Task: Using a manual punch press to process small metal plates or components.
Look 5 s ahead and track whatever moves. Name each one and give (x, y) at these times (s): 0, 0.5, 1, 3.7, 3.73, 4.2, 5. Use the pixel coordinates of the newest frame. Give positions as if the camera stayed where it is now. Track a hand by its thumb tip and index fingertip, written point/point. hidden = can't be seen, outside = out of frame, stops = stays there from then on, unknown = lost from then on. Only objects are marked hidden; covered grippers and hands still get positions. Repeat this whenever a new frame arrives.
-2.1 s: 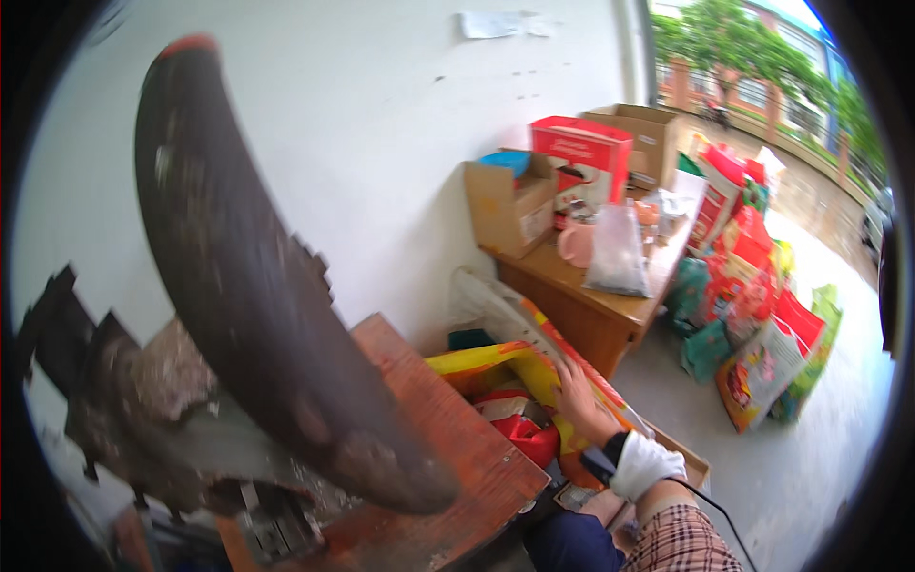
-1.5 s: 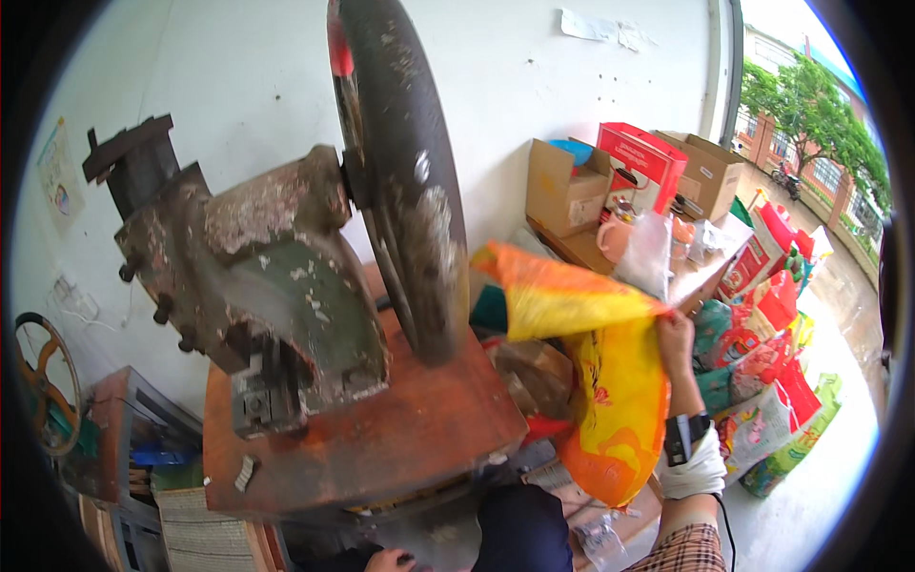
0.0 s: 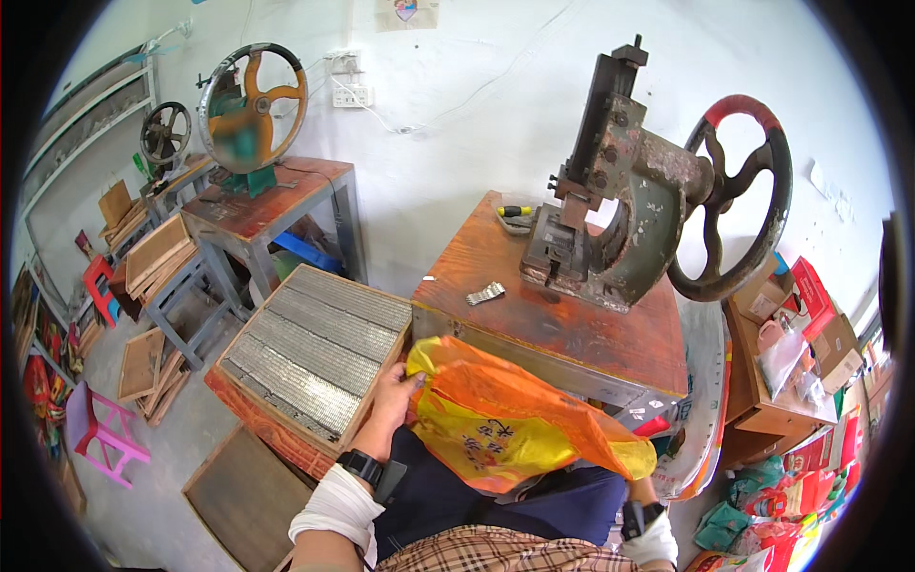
yellow and orange plastic bag: (508, 419) (492, 414) (487, 445) (465, 441) (466, 440) (464, 431) (508, 443)
left hand: (427, 371)/(427, 367) (456, 392)/(455, 392) (451, 423)/(402, 394) (507, 489)/(495, 482) (506, 495)/(492, 491) (471, 456)/(474, 458) (492, 476)/(493, 472)
right hand: (624, 438)/(616, 431) (531, 449)/(537, 416) (505, 430)/(492, 418) (527, 425)/(519, 418) (529, 422)/(520, 414) (511, 438)/(495, 434) (571, 459)/(569, 435)

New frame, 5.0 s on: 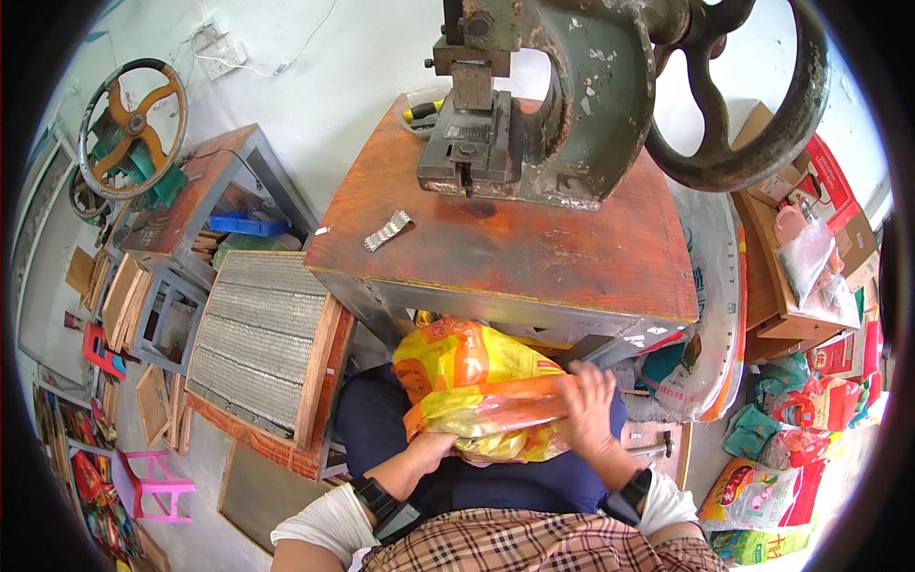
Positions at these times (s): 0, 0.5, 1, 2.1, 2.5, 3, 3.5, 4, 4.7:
yellow and orange plastic bag: (483, 393) (468, 415) (494, 418) (470, 394) (483, 399) (480, 393) (468, 398) (473, 390) (501, 389)
left hand: (473, 434)/(478, 425) (472, 486)/(475, 470) (457, 437)/(451, 410) (398, 397)/(391, 394) (453, 460)/(441, 446) (429, 412)/(418, 392) (423, 423)/(427, 414) (380, 382)/(378, 368) (444, 344)/(432, 344)
right hand: (563, 405)/(555, 378) (452, 380)/(465, 365) (486, 375)/(503, 385) (539, 401)/(527, 389) (544, 372)/(535, 363) (528, 386)/(517, 369) (460, 354)/(460, 344) (534, 445)/(537, 432) (515, 432)/(500, 411)

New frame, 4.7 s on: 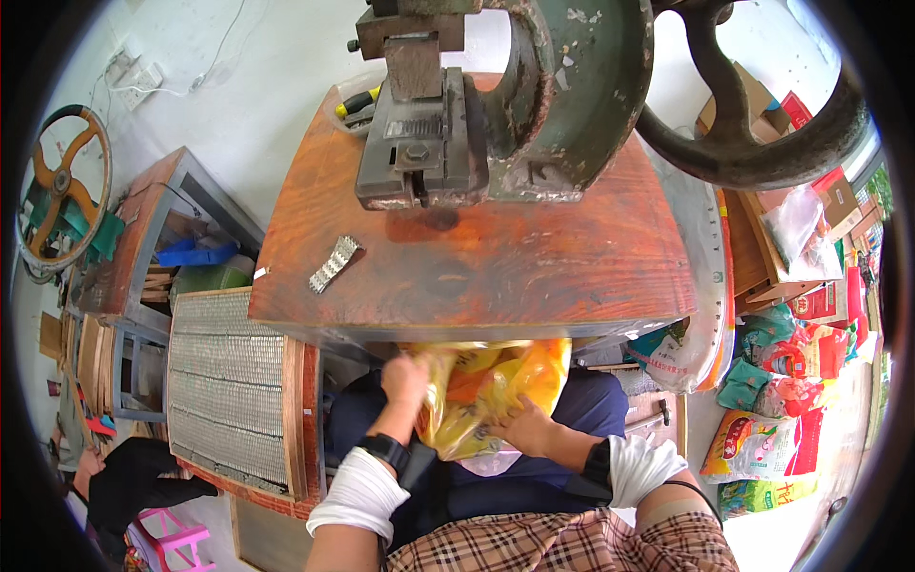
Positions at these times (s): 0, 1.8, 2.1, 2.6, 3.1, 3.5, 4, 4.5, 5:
yellow and orange plastic bag: (486, 396) (455, 405) (464, 401) (456, 402) (473, 389) (465, 380) (466, 383) (457, 400) (473, 389)
left hand: (417, 359)/(404, 359) (448, 435)/(437, 427) (432, 458)/(433, 455) (438, 416)/(423, 388) (429, 360)/(422, 352) (386, 428)/(380, 421) (392, 510)/(393, 509) (392, 507)/(397, 506) (401, 540)/(407, 537)
right hand: (509, 438)/(489, 421) (476, 453)/(474, 415) (463, 393)/(454, 368) (479, 413)/(470, 400) (507, 422)/(505, 424) (496, 437)/(494, 424) (500, 420)/(481, 391) (508, 390)/(490, 365) (516, 375)/(498, 359)

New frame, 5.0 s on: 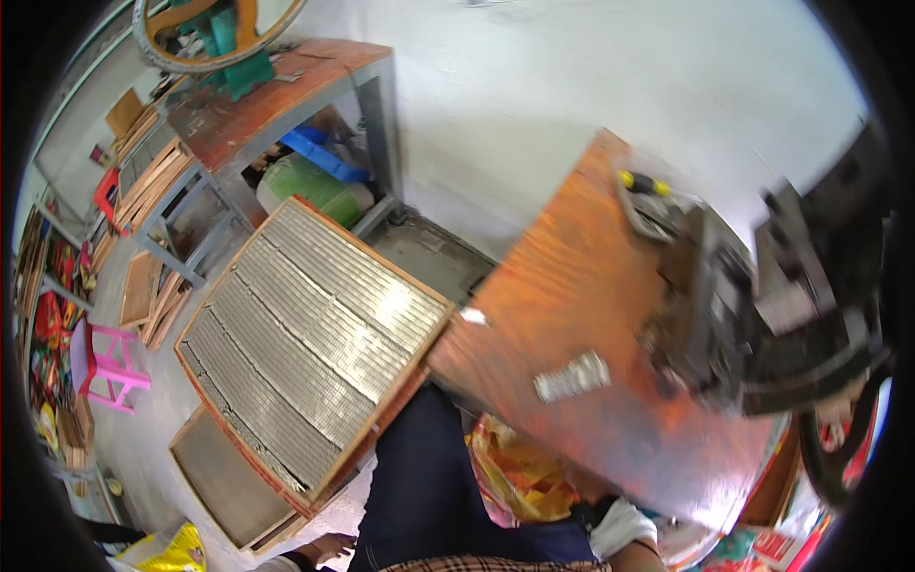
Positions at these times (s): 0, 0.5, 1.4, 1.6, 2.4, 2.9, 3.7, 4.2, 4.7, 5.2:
left hand: (350, 542)/(356, 542) (412, 518)/(418, 502) (408, 515)/(412, 511) (424, 514)/(427, 510) (215, 360)/(186, 347) (234, 337)/(208, 326) (334, 506)/(322, 481) (308, 483)/(299, 462) (202, 368)/(194, 345) (209, 369)/(205, 339)
right hand: (555, 480)/(551, 459) (555, 547)/(564, 534) outside outside (528, 514)/(523, 497) (464, 501)/(456, 482) (447, 487)/(445, 472) (456, 486)/(454, 473) stops

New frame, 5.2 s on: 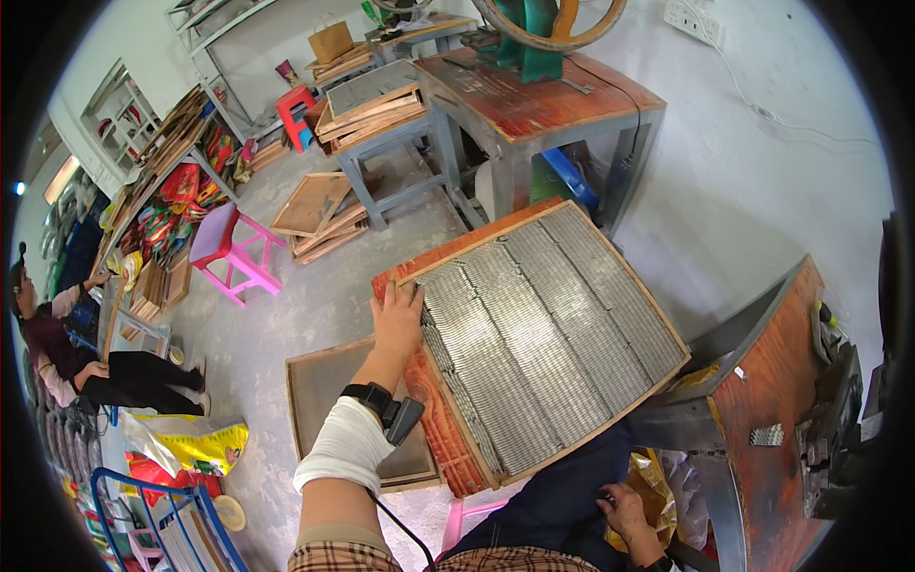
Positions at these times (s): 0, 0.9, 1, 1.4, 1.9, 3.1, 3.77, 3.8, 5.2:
left hand: (409, 317)/(419, 288) (449, 396)/(457, 376) (448, 383)/(456, 362) (449, 282)/(453, 260) (452, 297)/(464, 275) (541, 457)/(565, 446) (480, 269)/(491, 244) (480, 269)/(491, 243) (527, 342)/(543, 323)
right hand: (598, 504)/(601, 492) (596, 505)/(601, 493) (596, 505)/(601, 493) (593, 505)/(598, 495) (592, 505)/(598, 495) (595, 500)/(599, 491) (758, 504)/(761, 499) stops

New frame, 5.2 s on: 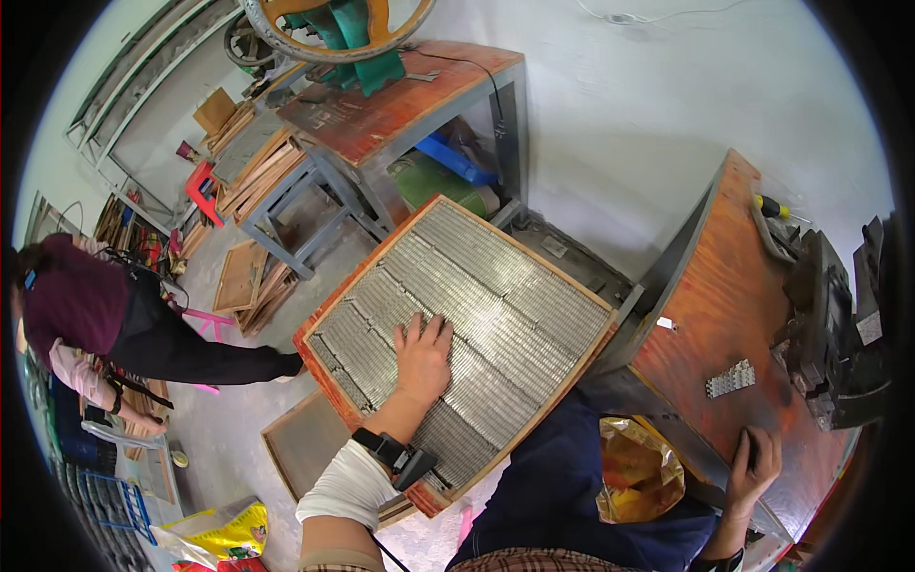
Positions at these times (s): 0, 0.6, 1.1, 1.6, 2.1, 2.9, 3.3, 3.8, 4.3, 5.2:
left hand: (437, 349)/(448, 325) (469, 374)/(482, 353) (528, 426)/(544, 402) (536, 369)/(575, 348) (401, 266)/(402, 241) (437, 277)/(443, 255) (498, 325)/(513, 302) (544, 364)/(563, 342) (462, 351)/(473, 327) (389, 406)/(367, 384)

